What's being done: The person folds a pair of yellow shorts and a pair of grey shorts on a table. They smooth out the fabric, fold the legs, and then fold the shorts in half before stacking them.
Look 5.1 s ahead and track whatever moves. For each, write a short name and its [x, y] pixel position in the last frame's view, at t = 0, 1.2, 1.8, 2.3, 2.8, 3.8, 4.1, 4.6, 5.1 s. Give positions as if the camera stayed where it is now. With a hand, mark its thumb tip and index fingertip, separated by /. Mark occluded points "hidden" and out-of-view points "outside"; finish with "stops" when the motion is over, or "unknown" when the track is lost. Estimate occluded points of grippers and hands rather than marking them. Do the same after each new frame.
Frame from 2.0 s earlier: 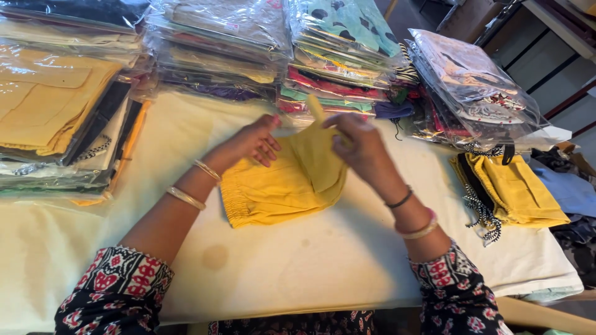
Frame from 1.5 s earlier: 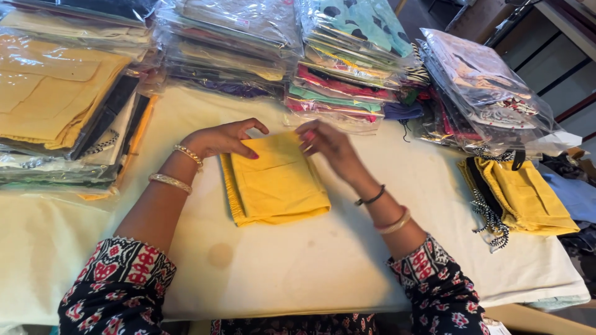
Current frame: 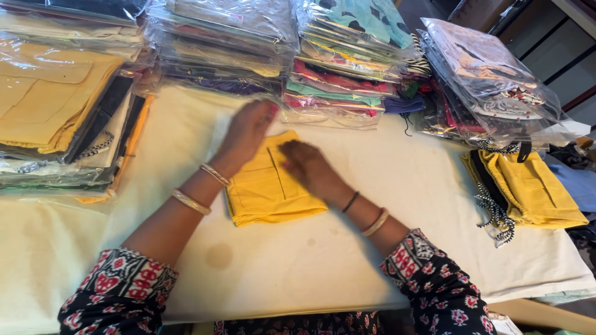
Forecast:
yellow cargo shorts: [272, 182] [278, 173] [278, 182] [296, 172] [307, 174] outside [579, 184] [569, 183] [561, 187]
left hand: [271, 112]/[271, 109] [277, 145]/[283, 130] [282, 161]/[272, 131] [284, 159]/[284, 141] [286, 155]/[286, 135] [541, 168]/[573, 159] [553, 157]/[568, 157] [551, 199]/[556, 182] [515, 175]/[523, 151]
right hand: [286, 164]/[283, 147] [253, 216]/[242, 185] [303, 172]/[310, 150] [326, 159]/[330, 138] [332, 170]/[334, 161] outside [579, 199]/outside [573, 198]/[582, 192] [573, 180]/[575, 180]

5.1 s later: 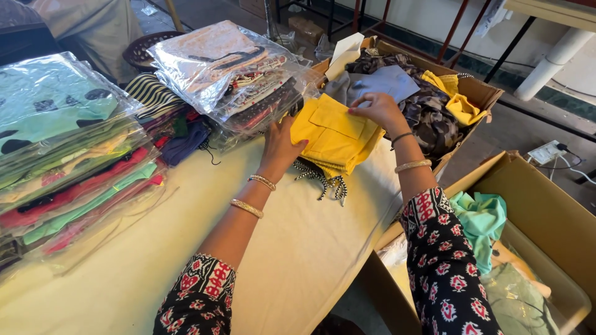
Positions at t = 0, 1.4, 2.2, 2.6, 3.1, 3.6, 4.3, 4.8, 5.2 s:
blue-grey cargo shorts: [380, 84] [380, 84] [376, 84] [396, 57] [481, 87] [117, 271] [102, 294] [114, 276] [109, 260]
left hand: [304, 142]/[292, 118] [322, 144]/[312, 118] [277, 187]/[278, 184] [278, 188]/[277, 184] [297, 217]/[280, 178] [72, 326]/[100, 277] outside/[18, 285] outside outside
right hand: [349, 109]/[353, 106] [384, 129]/[377, 117] [373, 118]/[372, 115] [411, 54]/[430, 30] [379, 42]/outside [72, 191]/[1, 187] [149, 250]/[167, 233] [196, 209]/[189, 179] [206, 182]/[201, 158]

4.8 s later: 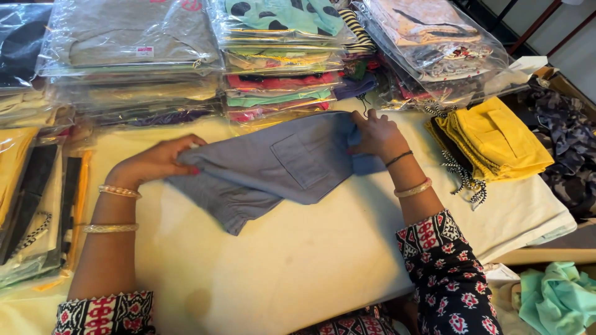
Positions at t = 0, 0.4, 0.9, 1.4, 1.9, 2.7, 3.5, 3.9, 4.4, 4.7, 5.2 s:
blue-grey cargo shorts: [281, 167] [277, 154] [281, 150] [284, 164] [278, 166] [285, 167] [289, 167] [294, 164] [293, 164] [283, 166] [283, 147]
left hand: [197, 180]/[207, 156] [178, 136]/[163, 108] [163, 152]/[165, 118] [184, 159]/[169, 131] [170, 132]/[164, 116] [165, 145]/[179, 141] [189, 181]/[192, 168] [186, 198]/[195, 168] [177, 177]/[177, 162] [167, 153]/[170, 152] [150, 137]/[147, 130]
right hand: [350, 148]/[356, 121] [362, 131]/[367, 108] [394, 117]/[389, 121] [373, 148]/[369, 121] [383, 119]/[385, 117] [327, 131]/[326, 106] [350, 208]/[337, 187] [369, 216]/[363, 192] [420, 129]/[418, 122] [393, 123]/[398, 119] [423, 111]/[418, 107]

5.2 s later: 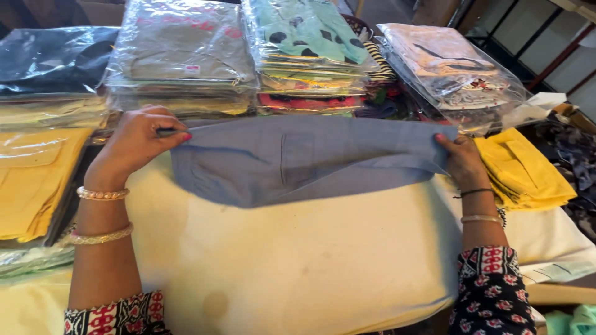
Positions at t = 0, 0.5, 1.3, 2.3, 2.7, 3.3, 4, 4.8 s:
blue-grey cargo shorts: [303, 160] [300, 134] [291, 136] [295, 138] [291, 130] [285, 205] [292, 212] [278, 212]
left hand: [186, 141]/[184, 135] [148, 124]/[144, 113] [132, 109]/[131, 99] [129, 110]/[138, 98] [138, 103]/[143, 101] [158, 197]/[146, 187] [217, 186]/[219, 162] [183, 183]/[173, 178]
right hand: [438, 135]/[433, 132] [450, 131]/[450, 125] [448, 135]/[452, 128] [449, 130]/[461, 110] [443, 128]/[447, 123] [433, 181]/[422, 185] [393, 198]/[387, 179] [395, 186]/[382, 156]

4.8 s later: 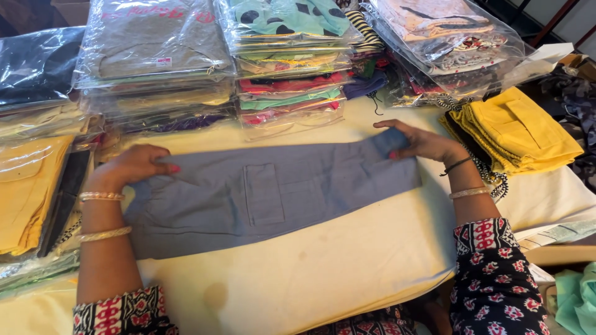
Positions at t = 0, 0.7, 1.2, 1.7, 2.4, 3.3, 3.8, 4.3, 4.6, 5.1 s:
blue-grey cargo shorts: [275, 195] [285, 176] [280, 173] [266, 175] [275, 175] [275, 175] [275, 175] [275, 175] [275, 175] [270, 179]
left hand: [177, 176]/[169, 171] [293, 191]/[294, 158] [298, 203]/[305, 169] [298, 204]/[305, 169] [209, 190]/[180, 164] [250, 227]/[253, 194] [240, 210]/[227, 211] [300, 191]/[294, 157] [301, 196]/[292, 158] [311, 212]/[322, 185]
right hand: [391, 158]/[375, 128] [399, 146]/[391, 131] [324, 175]/[317, 146] [371, 136]/[371, 111] [337, 162]/[332, 134] [339, 159]/[336, 131] [378, 131]/[382, 112] [359, 145]/[357, 120] [347, 153]/[349, 127] [388, 147]/[396, 113]

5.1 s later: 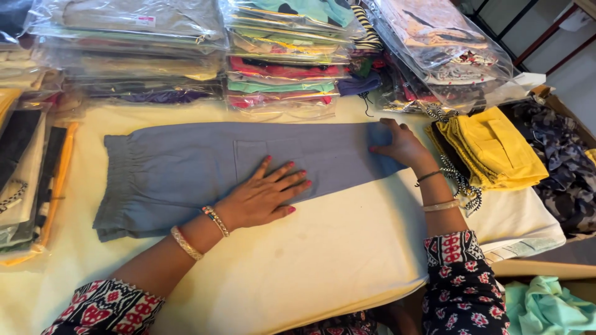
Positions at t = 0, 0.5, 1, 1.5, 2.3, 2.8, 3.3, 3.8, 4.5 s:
blue-grey cargo shorts: [253, 172] [240, 175] [201, 180] [211, 175] [220, 176] [230, 172] [253, 164] [263, 169] [256, 159]
left hand: [292, 210]/[307, 184] [303, 228]/[316, 196] [306, 229]/[317, 200] [300, 225]/[299, 217] [229, 148]/[222, 112] [250, 132]/[238, 110] [273, 144]/[273, 140] [302, 142]/[297, 116] [315, 102]/[309, 100]
right hand: [372, 152]/[383, 119] [363, 118]/[358, 99] [255, 147]/[238, 128] [300, 149]/[300, 145] [279, 169]/[273, 140] [298, 141]/[304, 100] [363, 159]/[361, 154] [325, 198]/[326, 186] [338, 165]/[333, 175]

